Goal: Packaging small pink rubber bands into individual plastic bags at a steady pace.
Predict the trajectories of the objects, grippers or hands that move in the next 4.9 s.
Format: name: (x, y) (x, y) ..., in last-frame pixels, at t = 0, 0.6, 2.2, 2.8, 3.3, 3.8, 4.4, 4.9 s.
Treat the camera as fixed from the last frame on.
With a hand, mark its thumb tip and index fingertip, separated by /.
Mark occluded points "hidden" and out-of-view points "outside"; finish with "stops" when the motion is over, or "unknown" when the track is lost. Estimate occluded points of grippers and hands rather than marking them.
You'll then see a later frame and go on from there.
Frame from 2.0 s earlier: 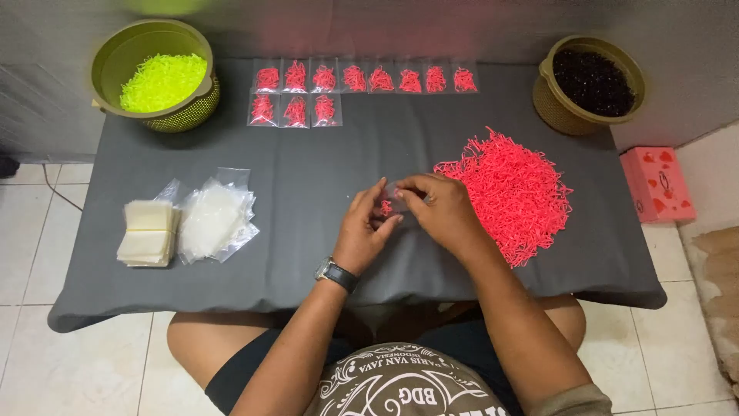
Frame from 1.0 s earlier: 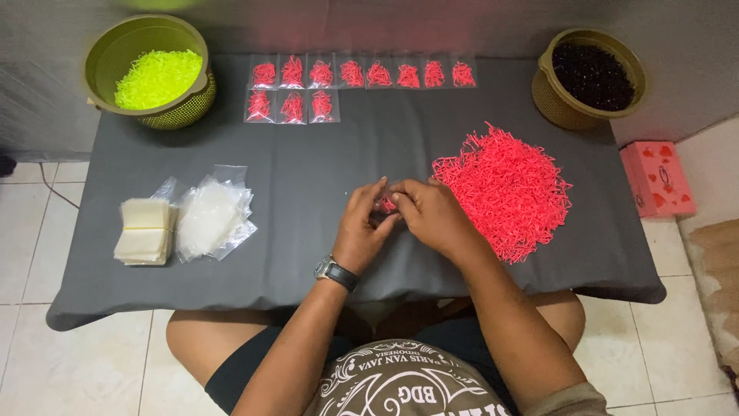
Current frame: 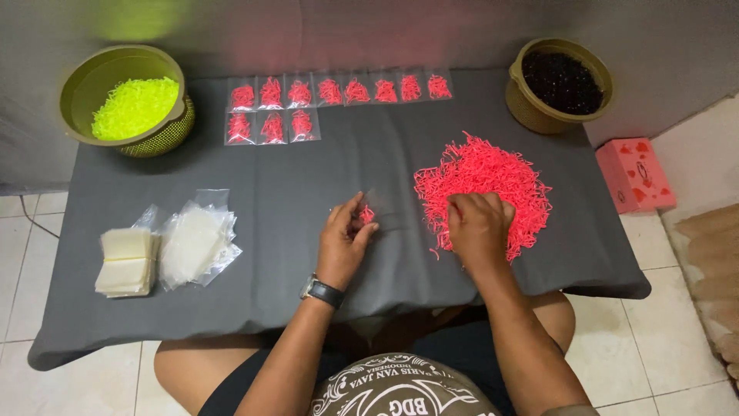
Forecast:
right hand: (451, 210)/(449, 202) (386, 204)/(385, 196) (609, 410)/(644, 379) (442, 213)/(448, 200) (445, 213)/(445, 207) (405, 198)/(406, 190) (443, 209)/(445, 202) (440, 202)/(440, 193)

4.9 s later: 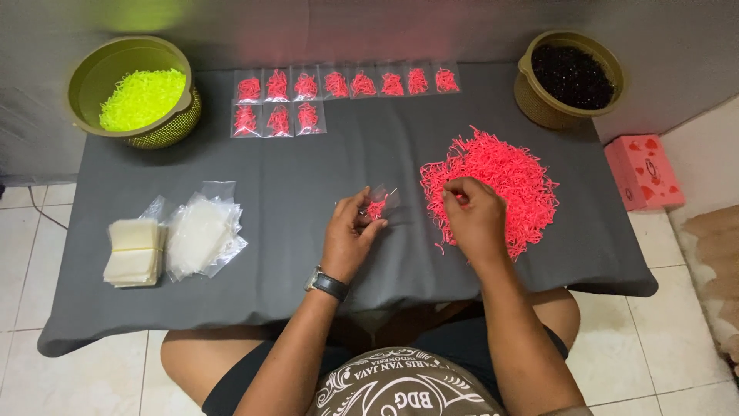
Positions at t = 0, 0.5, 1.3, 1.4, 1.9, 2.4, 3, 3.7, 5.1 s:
right hand: (446, 198)/(446, 189) (396, 198)/(394, 191) (447, 205)/(451, 192) (450, 208)/(450, 200) (405, 191)/(404, 186) (396, 199)/(393, 194) (401, 197)/(395, 192) (401, 199)/(392, 196) (432, 197)/(434, 186)

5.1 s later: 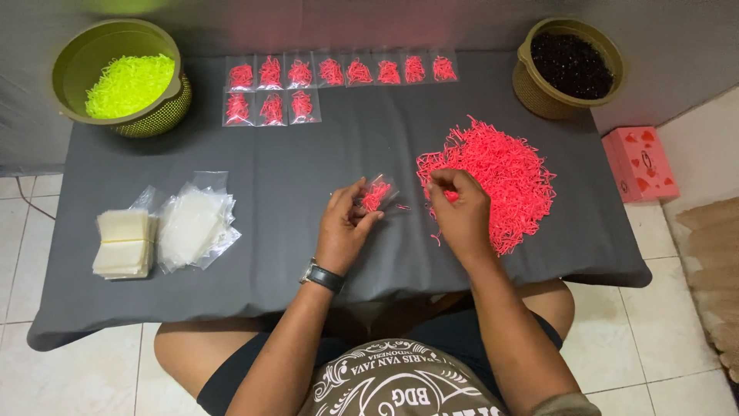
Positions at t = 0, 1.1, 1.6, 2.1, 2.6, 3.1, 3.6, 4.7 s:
small clear plastic bag: (376, 195) (374, 201) (366, 195) (360, 197) (352, 193) (354, 198) (363, 201) (366, 199)
left hand: (380, 215)/(363, 181) (378, 215)/(374, 194) (369, 209)/(362, 189) (361, 202)/(358, 194) (359, 201)/(357, 198) (360, 198)/(360, 198) (366, 204)/(361, 193) (370, 207)/(365, 198)
right hand: (430, 187)/(432, 176) (392, 196)/(381, 172) (399, 209)/(398, 196) (434, 203)/(431, 191) (435, 202)/(430, 191) (432, 202)/(430, 191) (431, 201)/(427, 190) (376, 218)/(377, 198)

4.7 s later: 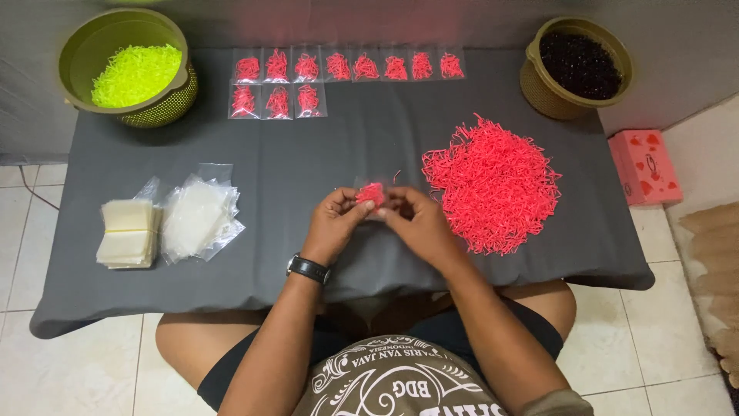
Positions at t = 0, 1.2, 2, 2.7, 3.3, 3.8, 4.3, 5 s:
small clear plastic bag: (371, 195) (380, 206) (375, 205) (371, 201) (350, 113) (340, 93) stops
left hand: (375, 203)/(369, 194) (380, 210)/(376, 201) (382, 211)/(376, 198) (373, 211)/(367, 185) (325, 192)/(328, 181) stops
right hand: (381, 214)/(382, 194) (392, 210)/(388, 197) (396, 195)/(388, 174) (393, 212)/(391, 204) (364, 121)/(365, 120) (345, 136)/(339, 120) (342, 140)/(336, 115) (366, 158)/(371, 137)

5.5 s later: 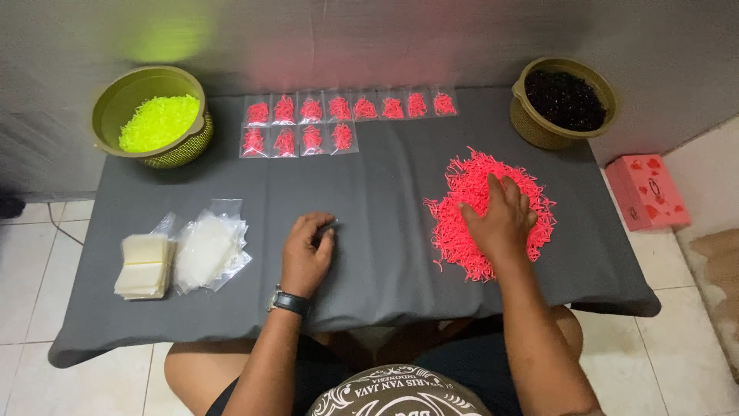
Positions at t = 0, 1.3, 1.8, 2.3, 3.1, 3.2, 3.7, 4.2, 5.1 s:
small clear plastic bag: hidden (203, 251) (351, 274) (359, 258) (370, 252) (370, 252) (376, 256) (384, 255) (373, 215)
left hand: (330, 230)/(333, 219) (199, 253)/(200, 244) (348, 253)/(352, 246) (360, 257)/(347, 224) (360, 258)/(360, 231) (359, 261)/(359, 233) (378, 276)/(371, 230) (386, 270)/(388, 233) (376, 224)/(364, 193)
right hand: (462, 206)/(491, 178) (470, 221)/(470, 208) (356, 263)/(359, 232) (379, 256)/(384, 253) (384, 255)/(380, 248) (381, 257)/(373, 248) (388, 258)/(372, 248) (388, 258)/(371, 244) (464, 215)/(467, 209)

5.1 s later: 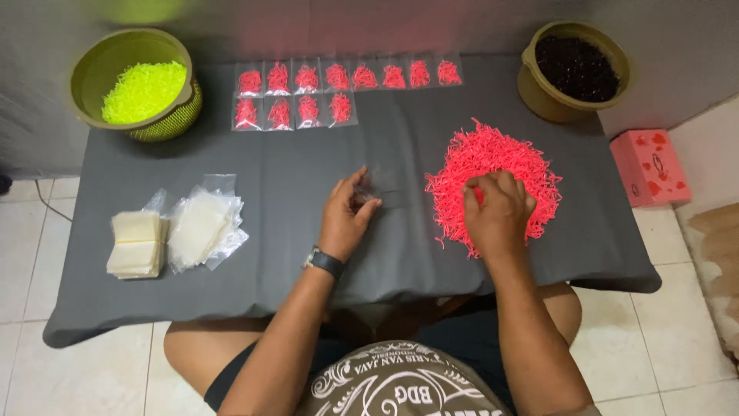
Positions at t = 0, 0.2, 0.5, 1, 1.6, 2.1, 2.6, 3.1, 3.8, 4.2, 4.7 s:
pinch of pink rubber bands: hidden hidden hidden hidden hidden hidden hidden hidden hidden (473, 184) (406, 186)
left hand: (375, 202)/(363, 170) (379, 214)/(367, 180) stops
right hand: (466, 192)/(469, 186) (449, 193)/(450, 186) (393, 189)/(396, 183) (396, 188)/(393, 183) (439, 188)/(445, 173) (439, 191)/(439, 183) (391, 187)/(390, 182) (393, 186)/(388, 184) (473, 192)/(473, 182) (470, 190)/(470, 180) (411, 187)/(407, 176)

